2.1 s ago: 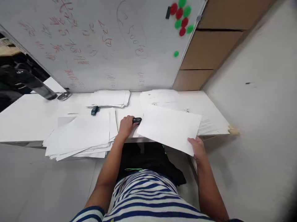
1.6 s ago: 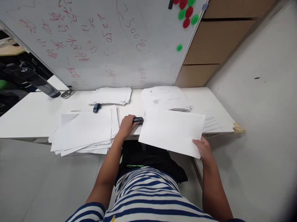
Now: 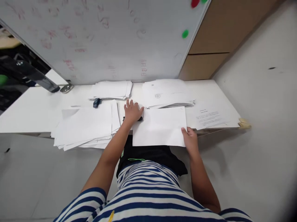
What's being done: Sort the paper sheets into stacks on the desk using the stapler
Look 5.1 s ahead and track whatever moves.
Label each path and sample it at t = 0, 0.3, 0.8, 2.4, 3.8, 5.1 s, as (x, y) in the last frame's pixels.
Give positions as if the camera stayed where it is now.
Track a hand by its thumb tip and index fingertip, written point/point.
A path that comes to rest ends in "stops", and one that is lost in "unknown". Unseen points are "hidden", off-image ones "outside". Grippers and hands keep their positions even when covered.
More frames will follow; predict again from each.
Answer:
black stapler: (134, 118) (136, 117) (136, 112) (135, 110) (134, 109) hidden
set of white paper sheets: (160, 126) (159, 124) (202, 110) (83, 126) stops
set of white paper sheets: hidden hidden hidden (166, 92) (166, 92) (159, 107)
left hand: (142, 106)/(137, 104) (128, 103)/(130, 100) (137, 113)/(134, 109) (102, 130)/(71, 133) (149, 114)/(143, 103) (133, 107)/(133, 110)
right hand: (182, 127)/(179, 127) (182, 128)/(180, 130) (224, 123)/(218, 123) (151, 118)/(155, 108) (152, 105)/(154, 98) (184, 101)/(183, 95)

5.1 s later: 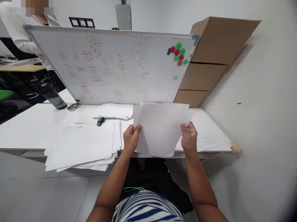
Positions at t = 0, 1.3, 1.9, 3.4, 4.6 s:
black stapler: hidden hidden (139, 130) (138, 138) (140, 138)
set of white paper sheets: (161, 128) (144, 118) (173, 142) (166, 161) (167, 157)
left hand: (140, 126)/(139, 129) (141, 129)/(139, 129) (138, 132)/(136, 128) (147, 129)/(145, 129) (143, 139)/(140, 133)
right hand: (182, 123)/(180, 119) (166, 137)/(176, 132) (192, 152)/(193, 151) (188, 161)/(185, 157) (187, 155)/(185, 154)

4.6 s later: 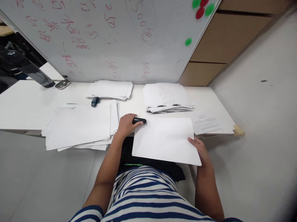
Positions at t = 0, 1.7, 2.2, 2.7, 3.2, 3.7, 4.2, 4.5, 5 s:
black stapler: (138, 121) hidden (131, 120) (133, 119) (135, 117) (139, 116) (140, 115) (139, 115) (129, 120)
set of white paper sheets: (166, 139) (114, 123) (97, 124) (83, 125) stops
right hand: (187, 138)/(185, 136) (139, 128)/(137, 128) unknown

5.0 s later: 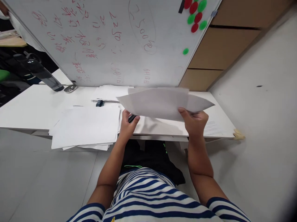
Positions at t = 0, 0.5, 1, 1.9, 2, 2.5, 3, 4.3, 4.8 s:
black stapler: (132, 118) (132, 118) (132, 118) (132, 118) (132, 118) (132, 118) (132, 118) (140, 119) (140, 120)
set of white paper sheets: (163, 103) (156, 101) (161, 101) (159, 106) (159, 105) (150, 119) (159, 114) (163, 139) (166, 138)
left hand: (138, 117)/(132, 109) (138, 112)/(136, 110) (145, 112)/(143, 108) (145, 120)/(144, 117) (144, 120)/(143, 117) (143, 120)/(143, 122) (153, 128)/(155, 128) (140, 120)/(140, 117) (142, 108)/(139, 107)
right hand: (178, 110)/(181, 111) (176, 114)/(178, 108) (171, 115)/(173, 112) (164, 119)/(166, 115) (166, 119)/(168, 114) (167, 121)/(168, 118) (168, 138)/(170, 131) (183, 140)/(181, 137) (186, 136)/(184, 133)

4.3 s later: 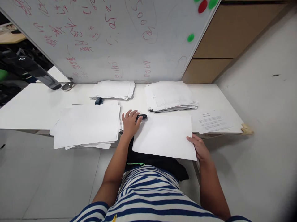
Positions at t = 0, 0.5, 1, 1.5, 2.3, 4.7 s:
set of white paper sheets: (165, 136) (168, 135) (166, 138) (168, 138) (187, 125) (88, 125)
left hand: (141, 117)/(141, 114) (142, 104)/(139, 103) (143, 106)/(139, 105) (143, 106)/(139, 103) (143, 118)/(140, 115) (141, 117)/(139, 114)
right hand: (186, 136)/(184, 134) (189, 133)/(187, 129) (186, 138)/(185, 135) (186, 136)/(186, 134) (215, 120)/(213, 119) (122, 110)/(122, 97)

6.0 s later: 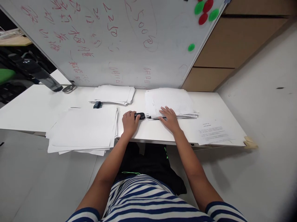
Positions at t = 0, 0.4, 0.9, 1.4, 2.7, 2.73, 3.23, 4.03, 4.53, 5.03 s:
set of white paper sheets: (170, 102) (170, 102) (170, 102) (170, 102) (157, 119) (156, 120) (154, 121) (154, 120) (223, 100) hidden
single white printed sheet: hidden hidden hidden hidden hidden hidden hidden hidden (139, 103) (179, 76)
left hand: (138, 115)/(136, 112) (139, 115)/(136, 112) (139, 115)/(136, 112) (139, 115)/(136, 112) (127, 116)/(127, 121) (126, 116)/(127, 121) (126, 114)/(123, 111) (128, 116)/(127, 114) (120, 109)/(120, 112) (170, 97)/(169, 95)
right hand: (160, 117)/(158, 111) (159, 118)/(158, 112) (161, 117)/(158, 113) (160, 117)/(159, 111) (198, 111)/(188, 112) (197, 112)/(188, 113) (189, 114)/(184, 119) (185, 113)/(192, 128) (268, 120)/(258, 138) unknown

